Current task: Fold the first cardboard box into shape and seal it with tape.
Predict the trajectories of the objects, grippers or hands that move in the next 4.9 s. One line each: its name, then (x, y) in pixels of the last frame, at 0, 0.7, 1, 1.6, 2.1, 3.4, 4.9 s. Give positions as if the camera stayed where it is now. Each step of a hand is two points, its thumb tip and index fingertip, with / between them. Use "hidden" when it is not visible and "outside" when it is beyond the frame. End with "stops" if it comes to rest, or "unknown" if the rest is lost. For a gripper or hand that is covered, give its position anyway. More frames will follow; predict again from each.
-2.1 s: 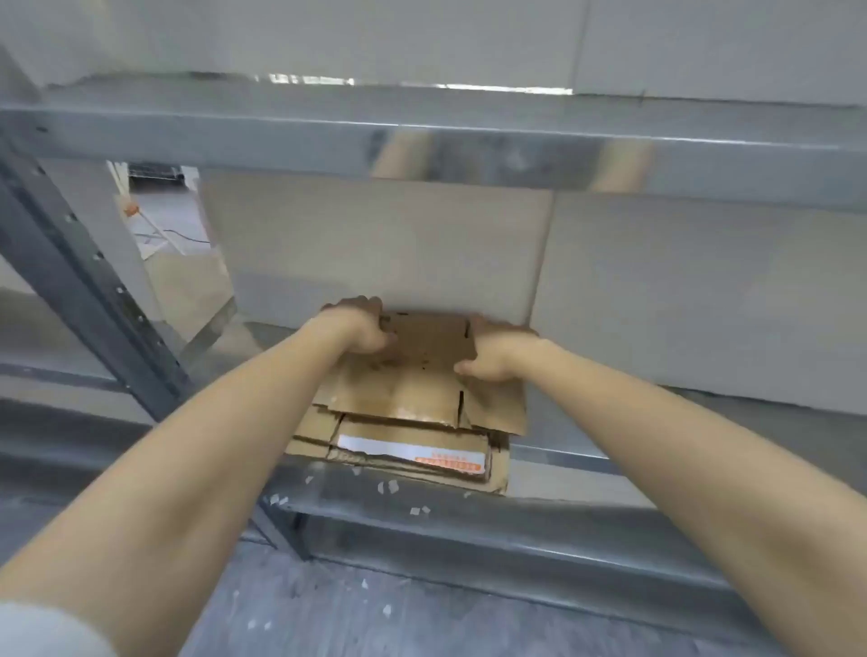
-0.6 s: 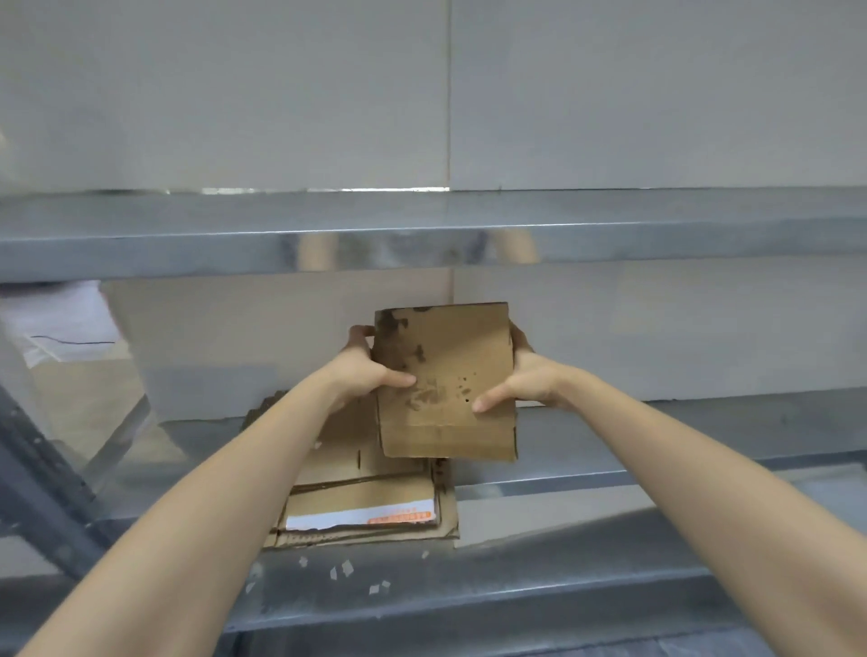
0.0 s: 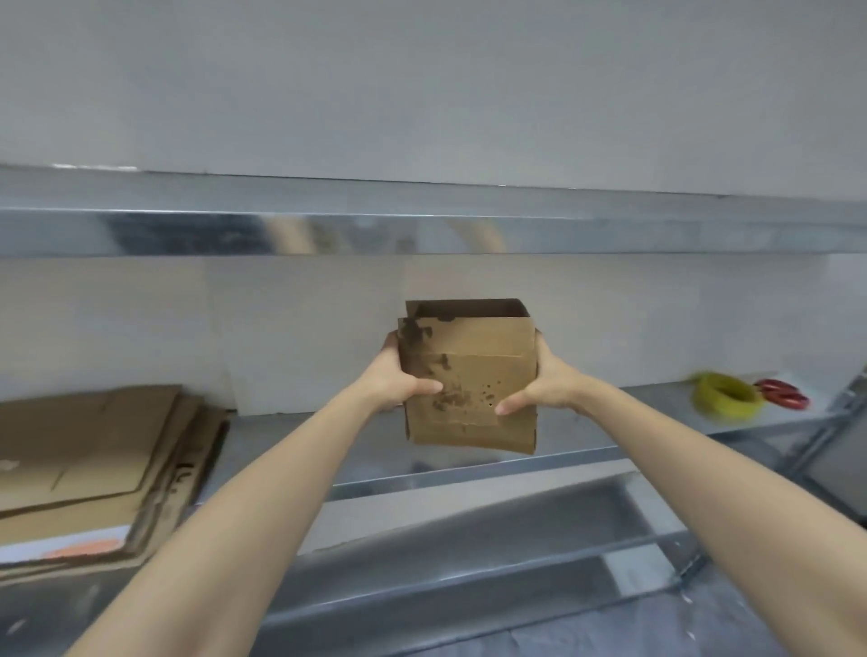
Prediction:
small brown cardboard box: (469, 377) (592, 360) (609, 368) (615, 367) (614, 368) (603, 377) (634, 374)
yellow tape roll: (727, 397) (727, 397) (727, 397) (727, 397) (727, 397) (727, 397) (718, 324)
left hand: (443, 384)/(414, 339) (595, 357)/(546, 331) (632, 373)/(560, 334) (609, 358)/(570, 328) (608, 329)/(595, 356) (588, 347)/(575, 343) (615, 343)/(624, 341)
right hand: (493, 413)/(519, 331) (611, 384)/(615, 324) (626, 390)/(628, 329) (630, 373)/(633, 321) (627, 364)/(629, 327) (627, 356)/(617, 346) (719, 329)/(720, 305)

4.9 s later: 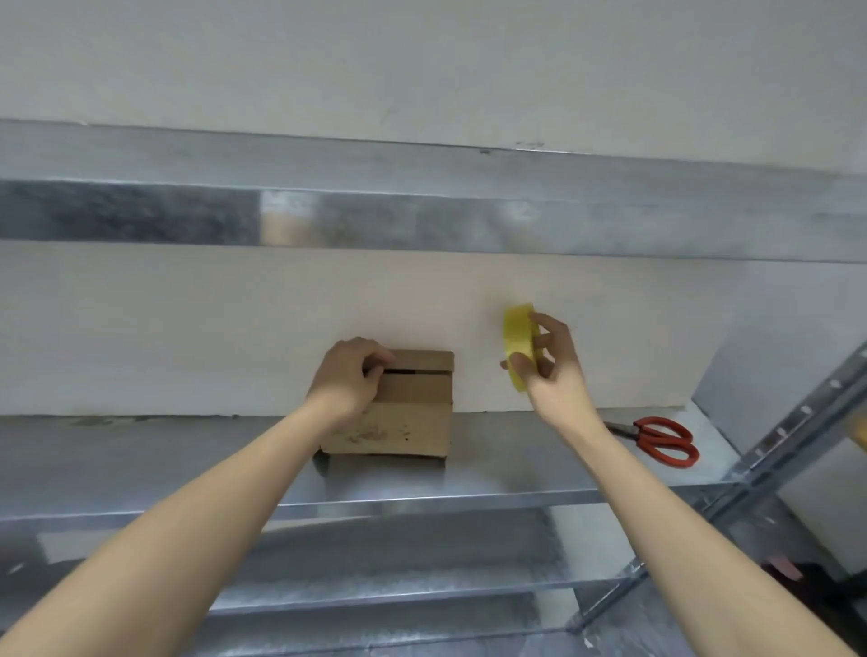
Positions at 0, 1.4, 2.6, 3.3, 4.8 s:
small brown cardboard box: (396, 406) (348, 408) stops
yellow tape roll: (522, 347) (369, 332) (326, 308) (335, 301) (350, 322)
left hand: (375, 363)/(393, 359) (376, 340)/(366, 330) (333, 290)/(349, 276) (343, 313)/(339, 314) (345, 286)/(338, 293)
right hand: (517, 356)/(530, 319) (372, 346)/(371, 325) (349, 330)/(349, 282) (347, 325)/(358, 283) (348, 319)/(379, 297)

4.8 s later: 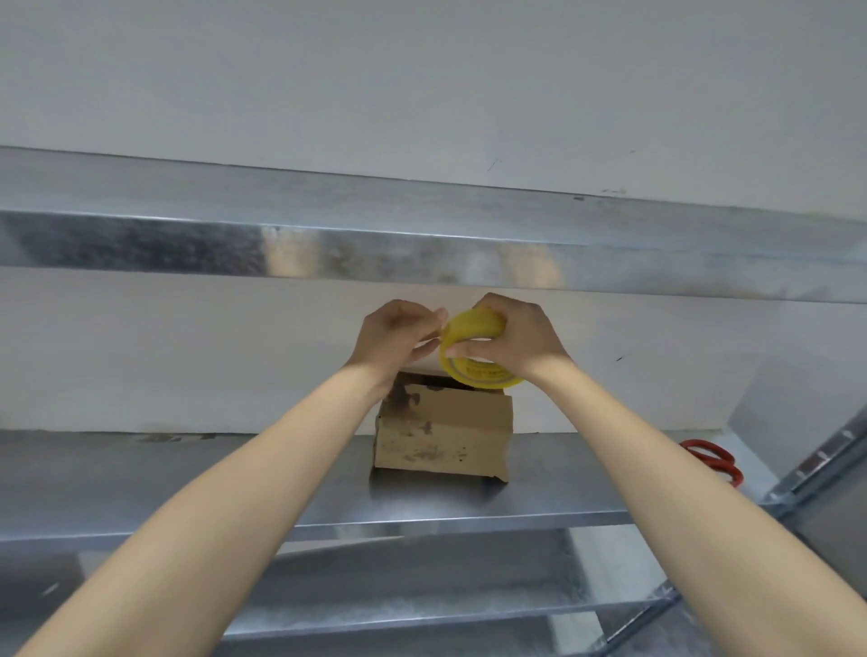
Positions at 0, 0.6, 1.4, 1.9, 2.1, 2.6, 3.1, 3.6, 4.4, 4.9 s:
yellow tape roll: (481, 351) (486, 370) (559, 391) (561, 391) (563, 393) (563, 392) (557, 415) (546, 405) (546, 414) (541, 422)
left hand: (444, 314)/(434, 320) (410, 346)/(413, 334) (382, 354)/(404, 364) (412, 369)/(404, 362) (415, 373)/(412, 372) (412, 351)/(409, 361) (402, 355)/(396, 366) (392, 370)/(385, 381) (394, 388)/(385, 398) (386, 400)/(381, 409)
right hand: (446, 345)/(470, 325) (455, 345)/(478, 351) (507, 355)/(541, 366) (510, 357)/(546, 371) (512, 358)/(548, 372) (507, 389)/(522, 351) (495, 415)/(501, 373) (490, 409)/(490, 374) (491, 418)/(493, 383) (486, 428)/(487, 395)

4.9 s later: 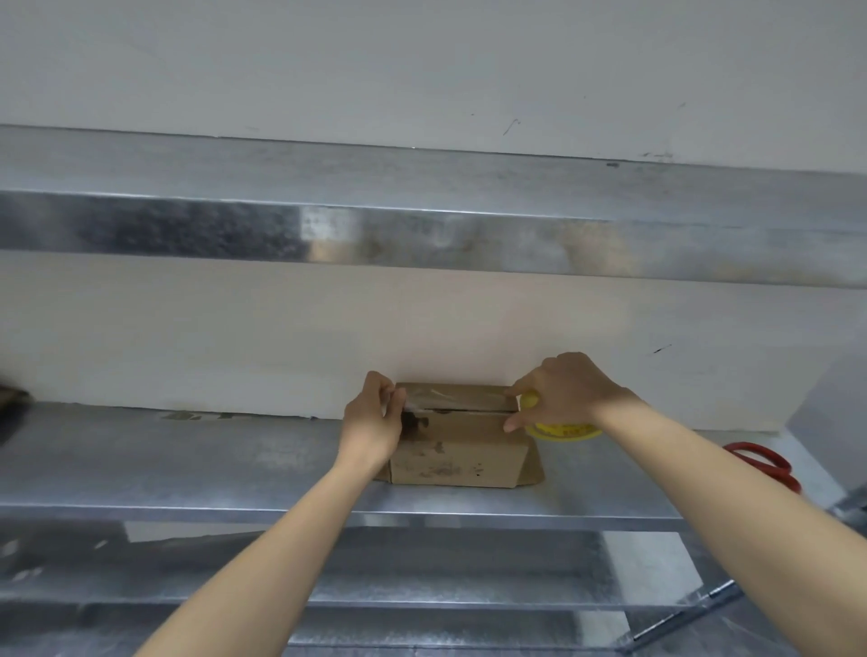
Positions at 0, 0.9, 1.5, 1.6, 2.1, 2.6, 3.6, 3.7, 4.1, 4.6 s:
left hand: (394, 389)/(388, 398) (398, 395)/(392, 410) (389, 401)/(388, 410) (389, 401)/(387, 411) (389, 395)/(391, 401) (389, 398)/(391, 406) (385, 412)/(391, 418) (387, 411)/(391, 416) (389, 421)/(378, 418) (490, 399)/(487, 374)

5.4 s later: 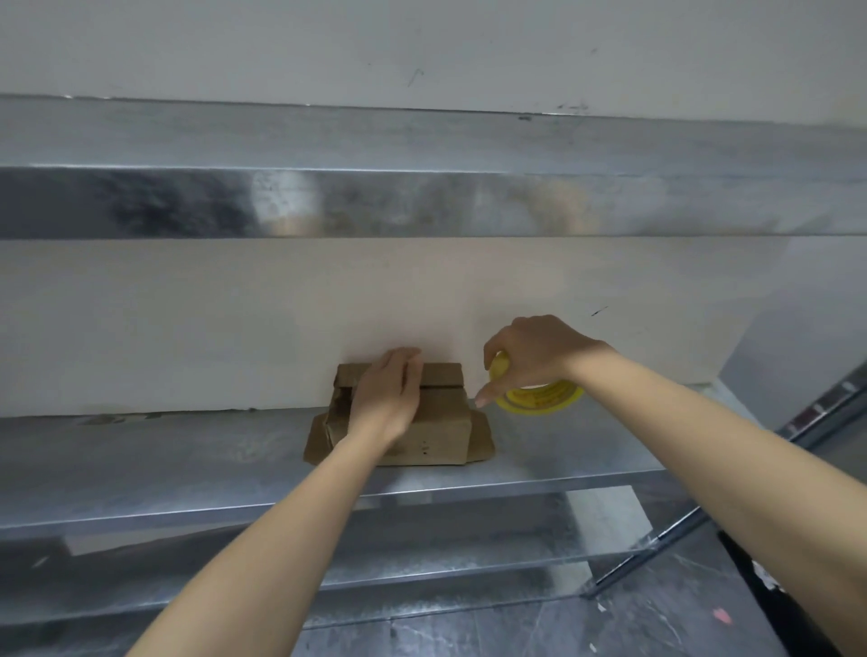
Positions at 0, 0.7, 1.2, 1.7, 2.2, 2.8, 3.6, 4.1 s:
small brown cardboard box: (409, 417) (395, 417) stops
yellow tape roll: (536, 386) (503, 321) (502, 380) (499, 397) stops
left hand: (413, 355)/(416, 348) (387, 314)/(405, 363) (340, 356)/(336, 358) (337, 365)/(326, 374) (338, 366)/(329, 372) (337, 376)/(313, 375) (325, 383)/(297, 384) (317, 408)/(333, 394)
right hand: (472, 400)/(490, 371) (434, 328)/(460, 300) (435, 408)/(433, 333) (434, 418)/(460, 375) (444, 422)/(469, 369) stops

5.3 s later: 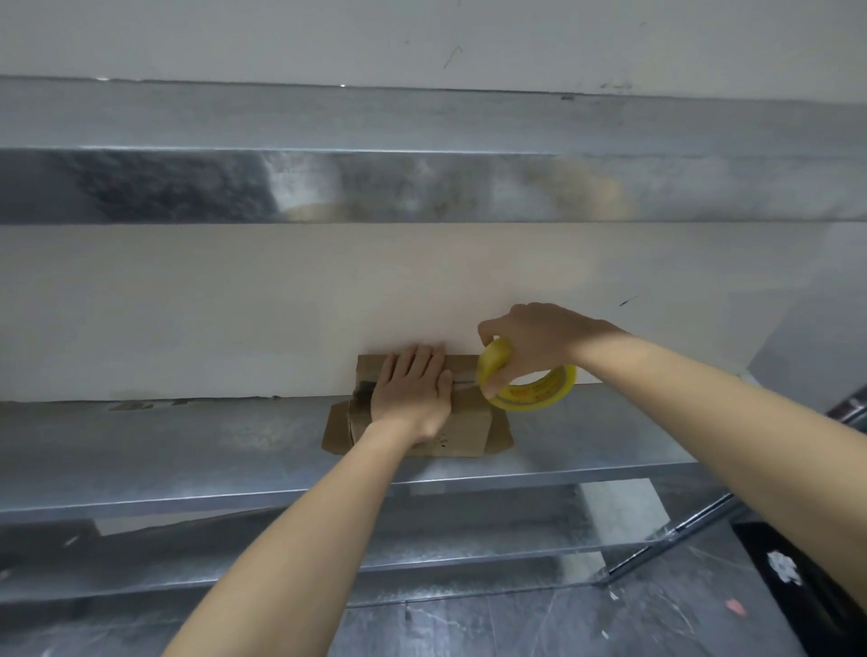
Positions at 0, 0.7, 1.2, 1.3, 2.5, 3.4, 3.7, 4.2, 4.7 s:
yellow tape roll: (526, 375) (538, 396) (544, 391) (545, 393) (525, 415) stops
red-handled scissors: (727, 400) (727, 400) (727, 400) (727, 400) (727, 400) (727, 400) (727, 400) (764, 403) (766, 389)
left hand: (442, 367)/(439, 338) (442, 370)/(436, 339) (444, 371)/(437, 346) (443, 373)/(437, 345) (452, 370)/(439, 345) (552, 334)/(549, 315) (644, 335)/(637, 312) (676, 322)/(664, 318) (638, 317)/(634, 308)
right hand: (482, 394)/(492, 350) (500, 416)/(513, 376) (506, 409)/(511, 367) (505, 411)/(511, 369) (506, 424)/(509, 384) (594, 365)/(585, 338) (695, 392)/(689, 375) (720, 414)/(729, 416) (673, 397)/(690, 409)

